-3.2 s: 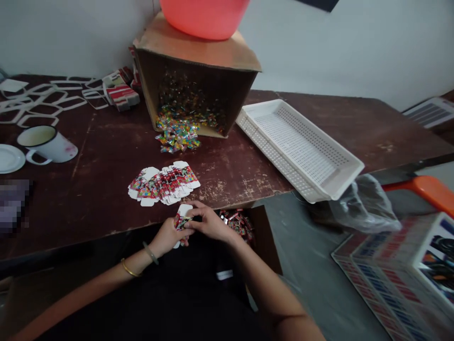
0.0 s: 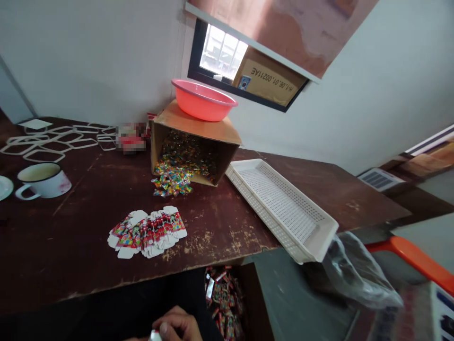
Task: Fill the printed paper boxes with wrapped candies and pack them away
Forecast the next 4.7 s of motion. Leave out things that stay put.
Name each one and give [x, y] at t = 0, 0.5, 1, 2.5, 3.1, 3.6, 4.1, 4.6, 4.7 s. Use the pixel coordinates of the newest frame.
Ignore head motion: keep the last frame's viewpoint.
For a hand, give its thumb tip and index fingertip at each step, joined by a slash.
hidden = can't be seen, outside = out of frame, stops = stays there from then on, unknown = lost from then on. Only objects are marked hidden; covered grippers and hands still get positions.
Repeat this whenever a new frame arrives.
printed paper candy box: hidden outside outside [114, 298] [157, 289] [150, 293] [154, 293] [163, 303] [166, 300]

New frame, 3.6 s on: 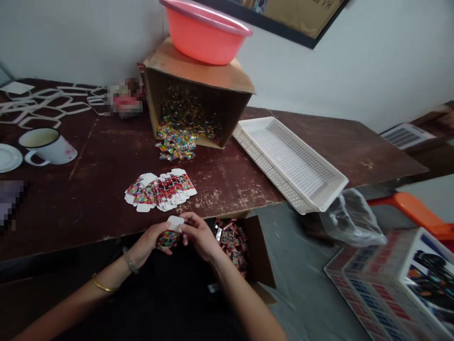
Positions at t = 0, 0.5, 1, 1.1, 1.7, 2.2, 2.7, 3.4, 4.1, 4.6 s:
printed paper candy box: [170, 236] [172, 235] [181, 243] [184, 240] hidden hidden hidden hidden hidden hidden
printed paper candy box: hidden hidden hidden hidden [182, 183] [176, 225] [173, 242] [171, 278] [170, 282] [160, 278]
left hand: [171, 221]/[180, 226] [172, 231]/[181, 225] [187, 235]/[194, 231] [192, 234]/[198, 229] [174, 219]/[177, 220] [185, 231]/[187, 225] [185, 246]/[176, 247] [171, 260]/[172, 265] [167, 270]/[181, 251] [167, 281]/[178, 253]
right hand: [180, 225]/[179, 216] [175, 226]/[170, 222] [188, 233]/[184, 224] [192, 235]/[188, 223] [192, 190]/[184, 182] [183, 231]/[179, 219] [181, 237]/[182, 241] [185, 259]/[178, 259] [172, 264]/[167, 264] [183, 232]/[176, 230]

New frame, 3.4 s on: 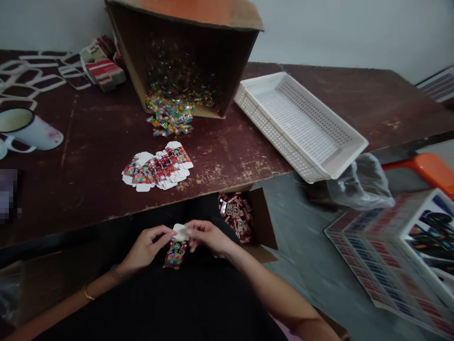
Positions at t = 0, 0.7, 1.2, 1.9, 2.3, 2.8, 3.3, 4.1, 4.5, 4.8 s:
printed paper candy box: [176, 250] [176, 253] [166, 250] [171, 192] [182, 206] [174, 212] [181, 209] [221, 202] [215, 204] hidden
wrapped candy: hidden hidden hidden [203, 142] [185, 187] hidden hidden hidden hidden hidden
left hand: [175, 235]/[176, 239] [172, 244]/[185, 226] [173, 253]/[182, 228] [175, 195]/[177, 190] [186, 214]/[189, 206] [176, 195]/[185, 209] [182, 206]/[188, 205] [198, 210]/[203, 197] [196, 207]/[203, 195] [178, 192]/[182, 188]
right hand: [188, 234]/[182, 233] [175, 238]/[171, 238] [184, 208]/[177, 207] [203, 147]/[200, 142] [190, 196]/[184, 199] [185, 203]/[178, 202] [180, 209]/[175, 207] [220, 189]/[214, 186] [217, 195]/[209, 192] [190, 169]/[183, 158]

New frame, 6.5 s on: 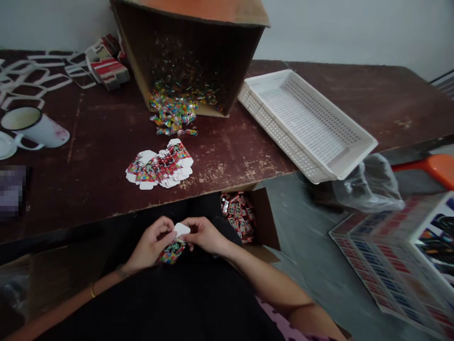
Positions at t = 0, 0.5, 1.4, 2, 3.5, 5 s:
printed paper candy box: [174, 248] [165, 249] [128, 200] [184, 219] [219, 211] hidden
wrapped candy: [191, 132] [191, 132] [203, 139] hidden hidden hidden
left hand: [176, 232]/[177, 227] [164, 250]/[173, 220] [130, 196]/[139, 197] [194, 219]/[193, 214] [200, 216]/[206, 202] [189, 217]/[188, 205]
right hand: [176, 241]/[174, 234] [163, 233]/[161, 233] [206, 141]/[203, 138] [181, 198]/[185, 196] [221, 205]/[214, 201] [179, 205]/[176, 194]

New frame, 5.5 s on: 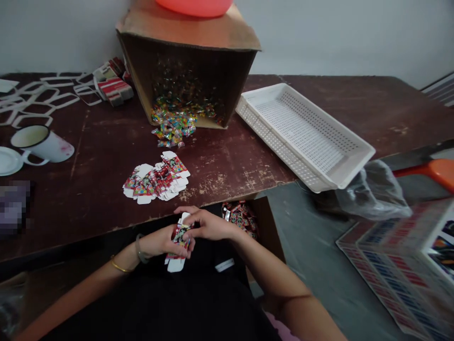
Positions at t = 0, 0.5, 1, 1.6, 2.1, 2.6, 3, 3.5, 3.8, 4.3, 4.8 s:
printed paper candy box: [179, 242] [185, 247] [176, 266] [169, 260] [168, 242] [167, 226] [167, 213] [177, 217] [176, 218] [176, 225] [172, 225]
handful of wrapped candies: hidden hidden hidden hidden [192, 112] [205, 133] [209, 144] stops
wrapped candy: hidden hidden hidden hidden hidden hidden [205, 159] [207, 170] [192, 208] hidden hidden
left hand: [192, 255]/[190, 250] [186, 243]/[183, 229] [180, 248]/[184, 234] [169, 264]/[180, 237] unknown
right hand: [184, 241]/[182, 240] [197, 232]/[191, 227] [180, 247]/[176, 254] [181, 227]/[174, 224] [184, 109]/[194, 105] [201, 148]/[199, 141] [202, 175]/[203, 161] [201, 197]/[203, 177] [195, 211]/[192, 205] [188, 214]/[185, 202] [177, 221]/[170, 217]

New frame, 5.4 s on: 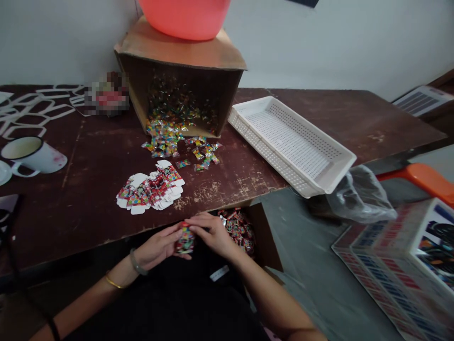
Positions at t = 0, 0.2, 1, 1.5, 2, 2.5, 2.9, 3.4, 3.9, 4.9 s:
printed paper candy box: [185, 239] [229, 235] hidden hidden hidden hidden hidden hidden hidden hidden
printed paper candy box: hidden hidden [171, 226] [173, 240] [177, 272] [173, 284] [171, 279] [165, 282] [170, 263] [179, 232]
wrapped candy: hidden hidden hidden hidden hidden hidden hidden hidden [214, 166] [184, 214]
left hand: [182, 230]/[191, 224] [171, 220]/[178, 212] [180, 226]/[179, 222] [185, 233]/[178, 235] [178, 263]/[178, 254] [172, 262]/[179, 245] [172, 260]/[181, 260] [171, 273]/[181, 256] unknown
right hand: [197, 226]/[189, 220] [218, 213]/[212, 213] [176, 226]/[172, 218] [181, 229]/[181, 226] [190, 252]/[187, 252] [179, 273]/[177, 266] [173, 253]/[173, 264] [170, 274]/[162, 268] [213, 178]/[214, 168] [184, 210]/[182, 211]

